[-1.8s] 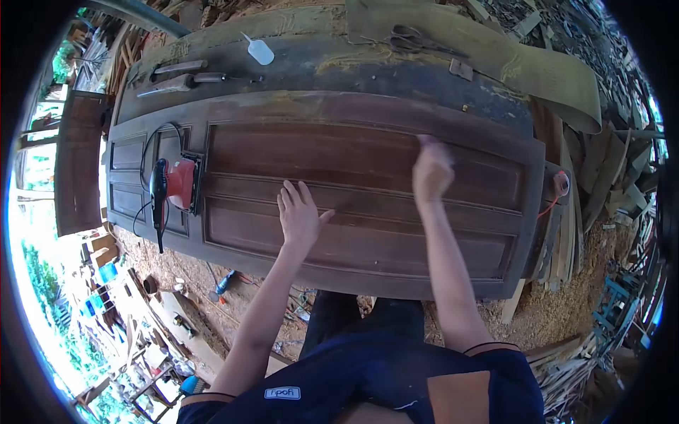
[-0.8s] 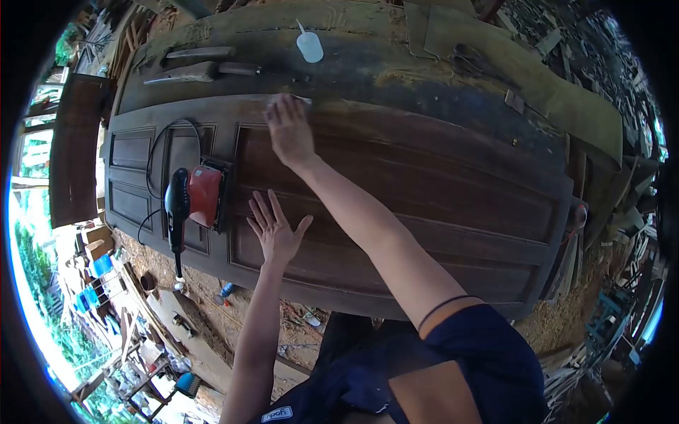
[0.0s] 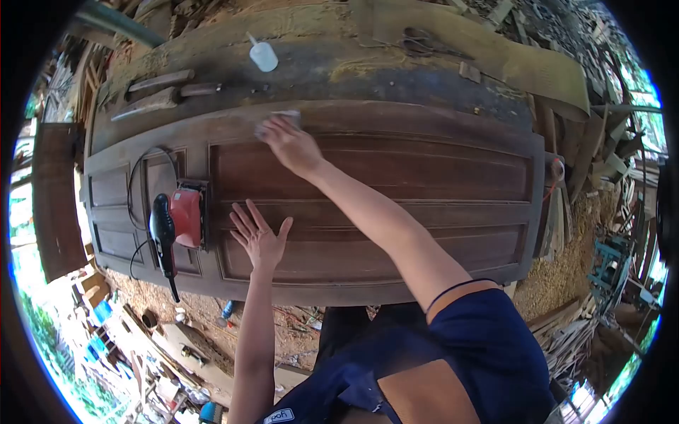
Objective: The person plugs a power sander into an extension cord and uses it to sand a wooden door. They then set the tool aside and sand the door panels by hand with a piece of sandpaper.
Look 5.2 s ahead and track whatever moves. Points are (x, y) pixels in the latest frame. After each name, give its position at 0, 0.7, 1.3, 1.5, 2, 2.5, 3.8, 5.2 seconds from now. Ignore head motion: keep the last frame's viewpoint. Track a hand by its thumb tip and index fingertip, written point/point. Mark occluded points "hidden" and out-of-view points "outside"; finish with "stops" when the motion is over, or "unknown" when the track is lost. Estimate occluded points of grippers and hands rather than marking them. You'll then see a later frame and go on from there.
folded piece of sandpaper: (278, 124) (441, 123) (525, 138) (545, 157) (536, 154) (524, 159) (459, 243) (499, 268)
left hand: (289, 220)/(246, 201) (281, 225)/(249, 203) (350, 222)/(302, 204) (362, 225)/(312, 207) (354, 227)/(306, 204) (360, 224)/(313, 201) (329, 292)/(285, 287) (400, 287)/(380, 263)
right hand: (274, 140)/(266, 131) (434, 138)/(429, 123) (523, 146)/(517, 140) (544, 166)/(541, 153) (537, 166)/(534, 152) (523, 171)/(522, 158) (461, 255)/(455, 246) (491, 276)/(493, 266)

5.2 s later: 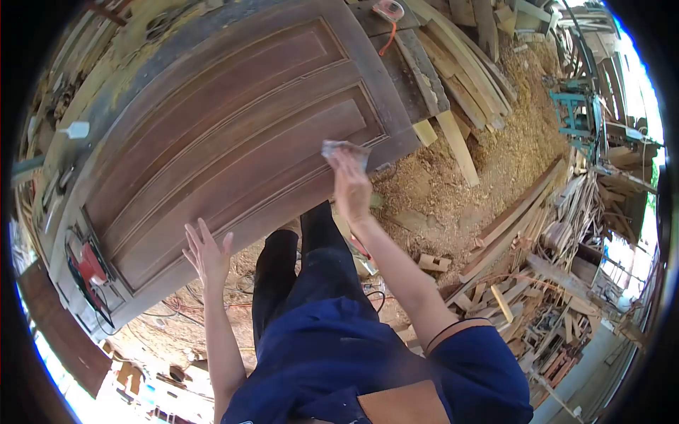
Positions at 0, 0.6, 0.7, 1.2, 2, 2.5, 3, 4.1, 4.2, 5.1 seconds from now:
folded piece of sandpaper: (345, 154) (349, 168) (361, 120) (318, 54) (307, 37) (179, 76) (95, 163) (100, 237) (100, 241) (168, 285)
left hand: (230, 235)/(197, 221) (233, 204)/(191, 200) (232, 202)/(190, 201) (216, 177)/(169, 177) (216, 175)/(167, 175) (215, 178)/(170, 179) (154, 292)/(133, 299) (163, 306)/(141, 309) stops
right hand: (340, 170)/(333, 156) (355, 186)/(343, 176) (364, 136)/(356, 122) (324, 65)/(315, 57) (323, 46)/(311, 37) (191, 77)/(183, 74) (100, 168)/(95, 168) (103, 242)/(101, 244) (106, 248)/(103, 251) (180, 299)/(174, 301)

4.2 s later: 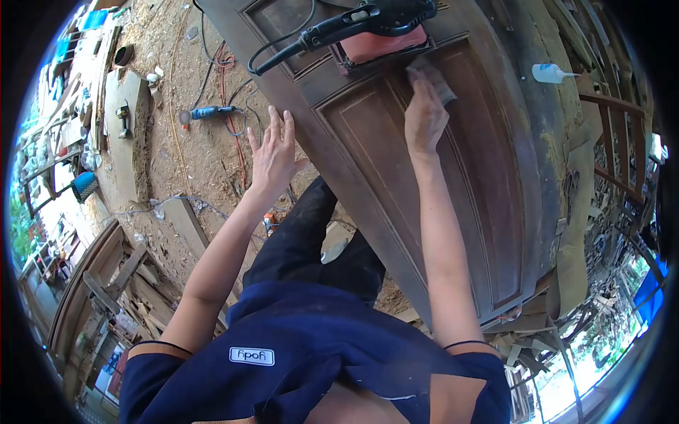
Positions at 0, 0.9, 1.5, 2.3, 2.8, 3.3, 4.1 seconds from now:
folded piece of sandpaper: (431, 81) (355, 201) (441, 201) (451, 272) (374, 172) (443, 312) (436, 349)
left hand: (303, 162)/(286, 113) (301, 154)/(285, 111) (317, 166)/(294, 117) (312, 162)/(299, 123) (311, 159)/(300, 119) (316, 155)/(301, 116) (381, 222)/(396, 195)
right hand: (416, 89)/(410, 74) (340, 222)/(333, 208) (428, 203)/(432, 190) (441, 278)/(446, 273) (354, 177)/(352, 159) (434, 314)/(445, 308) (430, 348)/(439, 346)

